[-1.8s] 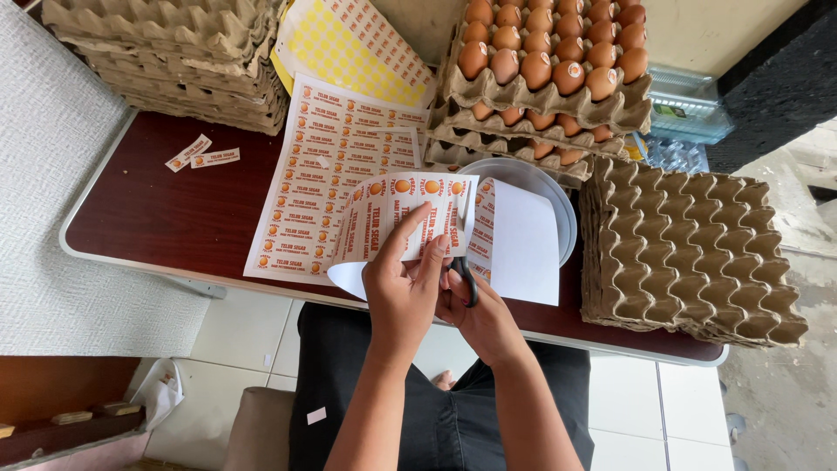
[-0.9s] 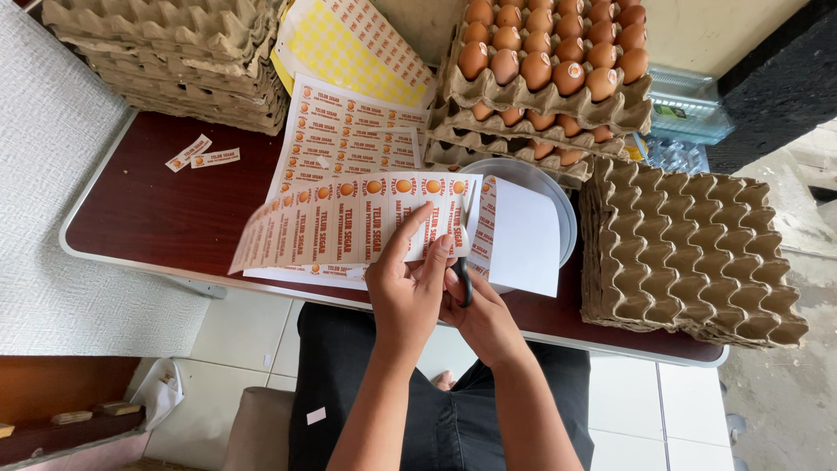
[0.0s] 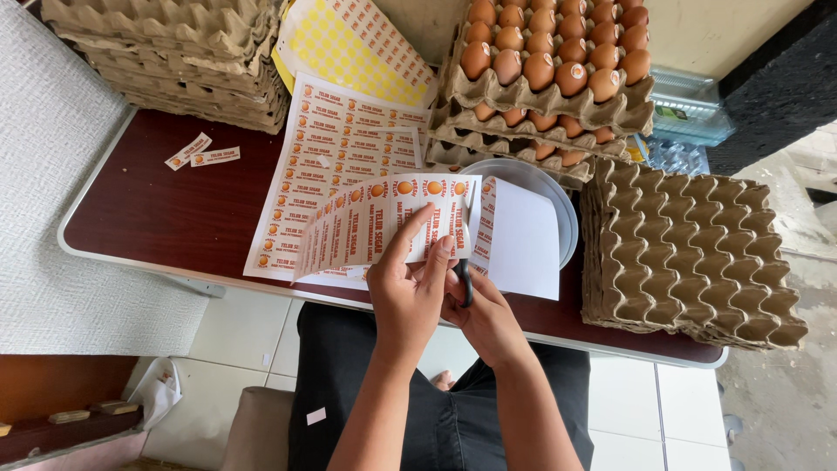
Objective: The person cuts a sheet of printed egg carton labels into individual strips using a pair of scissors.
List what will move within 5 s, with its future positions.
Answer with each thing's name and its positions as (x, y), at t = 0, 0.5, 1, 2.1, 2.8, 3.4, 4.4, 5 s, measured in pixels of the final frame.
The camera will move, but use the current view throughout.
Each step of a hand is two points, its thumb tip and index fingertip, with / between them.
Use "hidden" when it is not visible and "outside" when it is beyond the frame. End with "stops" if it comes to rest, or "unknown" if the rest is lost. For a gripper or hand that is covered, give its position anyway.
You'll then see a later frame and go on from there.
black-handled scissors: (463, 259) (463, 261) (463, 261) (475, 264) (474, 264) (472, 263) (468, 265) (480, 245)
long printed label strip: (373, 222) (378, 222) (380, 221) (391, 222) (390, 222) (388, 219) (382, 218) (342, 217)
left hand: (444, 238)/(429, 202) (447, 237)/(429, 201) (445, 235)/(428, 198) (458, 244)/(445, 206) (454, 244)/(441, 207) (458, 242)/(443, 205) (448, 241)/(437, 205) (404, 226)/(391, 197)
right hand: (450, 272)/(449, 291) (451, 271)/(451, 290) (449, 267)/(452, 288) (467, 267)/(470, 293) (463, 269)/(459, 287) (459, 263)/(456, 284) (455, 268)/(453, 286) (461, 261)/(456, 269)

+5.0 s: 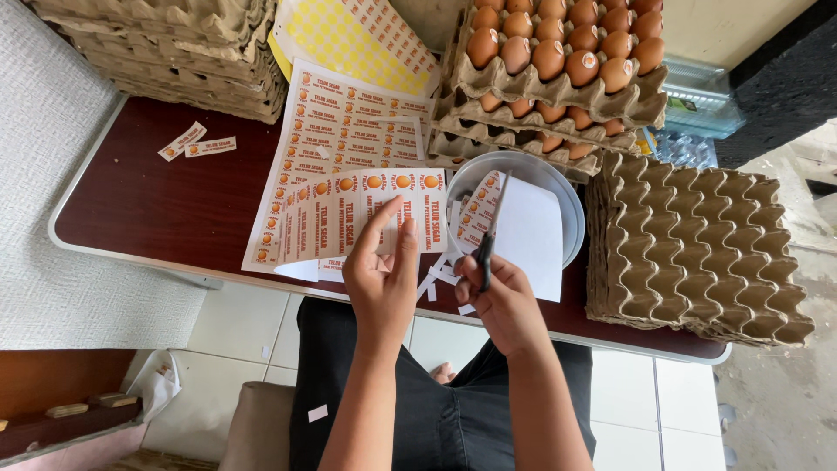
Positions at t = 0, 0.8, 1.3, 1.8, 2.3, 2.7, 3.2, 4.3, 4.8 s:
black-handled scissors: (488, 243) (460, 177) (459, 183) (446, 177) (450, 192) (446, 194) (437, 199) (550, 245) (657, 282)
long printed label strip: (347, 216) (300, 211) (320, 218) (333, 225) (332, 231) (330, 233) (313, 241) (436, 222) (479, 246)
curled label strip with white backing: (526, 235) (511, 209) (508, 207) (497, 205) stops
left hand: (412, 225)/(398, 195) (364, 211)/(347, 185) (421, 214)/(387, 186) (425, 222)/(386, 189) (436, 223)/(382, 194) (430, 223)/(375, 197) (390, 224)/(341, 203) (420, 227)/(409, 187) (372, 237)/(353, 201)
right hand: (468, 259)/(462, 268) (454, 198)/(452, 191) (444, 204)/(449, 197) (429, 189)/(429, 195) (429, 204)/(431, 213) (425, 209)/(423, 211) (413, 210)/(408, 213) (518, 259)/(519, 258) (625, 295)/(627, 295)

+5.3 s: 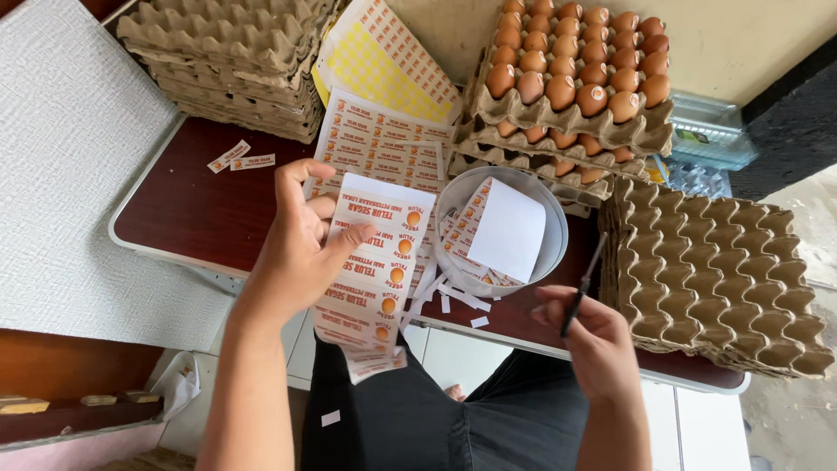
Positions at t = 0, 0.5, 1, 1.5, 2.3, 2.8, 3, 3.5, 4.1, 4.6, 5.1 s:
black-handled scissors: (581, 290) (470, 227) (461, 249) (435, 314) (428, 315) (440, 317) (438, 316) (429, 310) stops
long printed label strip: (370, 272) (378, 264) (358, 247) (354, 261) (380, 264) (392, 267) (391, 267) (381, 260) (379, 263) (365, 260) (360, 264)
left hand: (370, 226)/(332, 183) (391, 234)/(389, 178) (413, 268)/(391, 253) (405, 275)/(389, 257) (437, 302)/(423, 257) (454, 306)/(446, 262) (452, 306)/(444, 263) (440, 296)/(431, 258) (444, 298)/(433, 260) (415, 276)/(405, 248) (405, 274)/(395, 252)
right hand: (553, 309)/(541, 295) (444, 246)/(443, 247) (439, 254)/(436, 259) (427, 328)/(430, 339) (414, 342)/(419, 339) (420, 346)/(426, 346) (418, 345)/(423, 346) (419, 340)/(422, 324) (416, 341)/(417, 314) stops

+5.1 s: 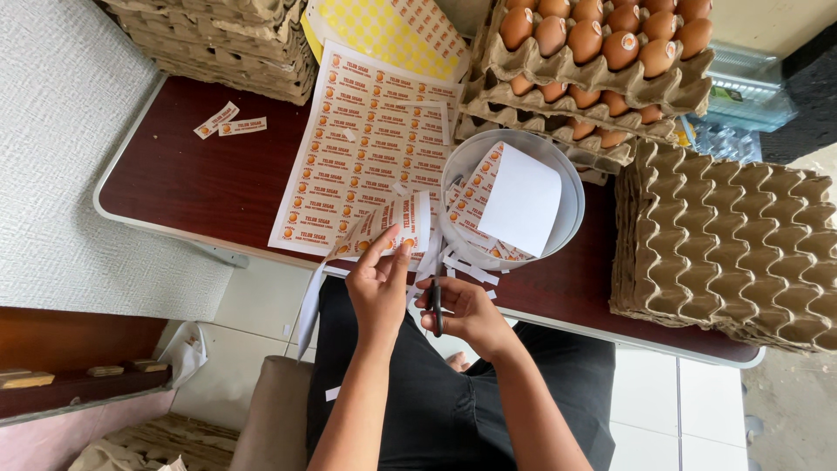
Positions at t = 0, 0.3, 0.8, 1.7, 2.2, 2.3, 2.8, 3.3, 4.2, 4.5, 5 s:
left hand: (408, 248)/(397, 225) (404, 248)/(390, 223) (395, 242)/(375, 220) (420, 254)/(400, 227) (425, 257)/(408, 228) (425, 257)/(408, 229) (425, 258)/(409, 230) (428, 256)/(410, 228) stops
right hand: (418, 325)/(420, 287) (417, 318)/(418, 287) (408, 322)/(407, 293) (423, 303)/(425, 284) (424, 300)/(426, 285) (424, 299)/(427, 284) (429, 298)/(430, 284) (426, 298)/(428, 285) stops

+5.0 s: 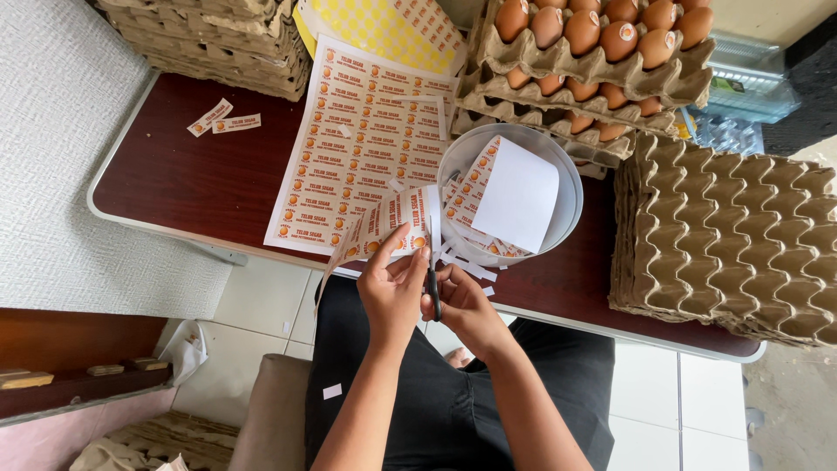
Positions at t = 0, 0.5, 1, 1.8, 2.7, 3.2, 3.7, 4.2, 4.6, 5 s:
black-handled scissors: (432, 272) (430, 274) (446, 268) (447, 267) (449, 269) (457, 274) (460, 274) (453, 272) (449, 273) (443, 274)
long printed label strip: (369, 230) (366, 230) (374, 233) (377, 232) (382, 235) (385, 243) (382, 246) (379, 248) (374, 251) (366, 254)
left hand: (428, 254)/(408, 225) (414, 246)/(398, 222) (433, 253)/(413, 220) (434, 252)/(412, 215) (442, 259)/(418, 222) (445, 265)/(427, 229) (442, 265)/(431, 232) (431, 269)/(424, 235) (424, 271)/(416, 237) (424, 274)/(413, 240)
right hand: (418, 301)/(424, 285) (418, 302)/(423, 285) (439, 288)/(441, 277) (437, 288)/(441, 274) (436, 289)/(442, 275) (443, 283)/(450, 269) (448, 280)/(453, 268) (441, 281)/(445, 272) (439, 284)/(443, 276) (432, 285)/(436, 277)

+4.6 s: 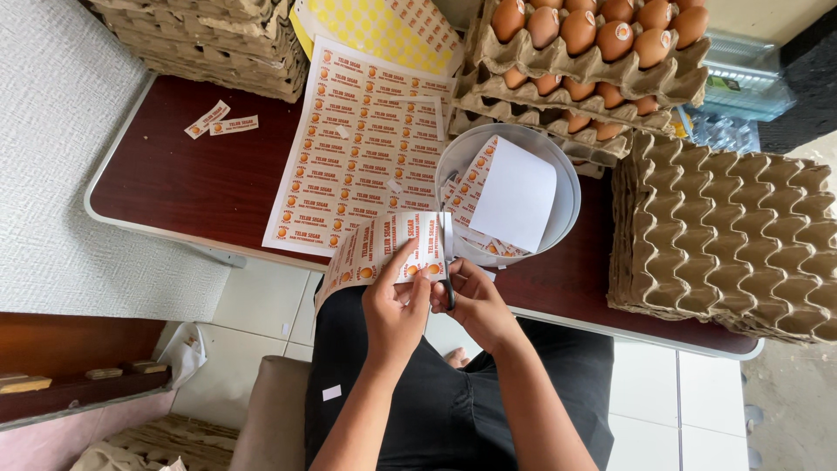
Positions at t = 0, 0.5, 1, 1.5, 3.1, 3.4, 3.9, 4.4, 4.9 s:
black-handled scissors: (447, 272) (441, 273) (443, 259) (473, 241) (570, 207) (635, 210) (659, 231) (643, 246) (598, 210)
long printed label strip: (373, 251) (365, 254) (359, 250) (377, 241) (447, 215) (485, 226) (496, 181) (462, 179) (433, 234)
left hand: (423, 270)/(414, 236) (422, 273)/(412, 239) (409, 267)/(396, 236) (419, 253)/(418, 224) (756, 375)/(792, 340) (581, 232)/(553, 195) (525, 193)/(480, 164) (408, 173)/(381, 145) (398, 196)/(396, 173)
right hand: (437, 284)/(441, 276) (431, 285)/(435, 276) (435, 278)/(437, 268) (452, 261)/(454, 245) (544, 216)/(545, 207) (602, 215)/(613, 207) (618, 241)/(635, 232) (609, 262)/(630, 247) (565, 221)/(578, 209)

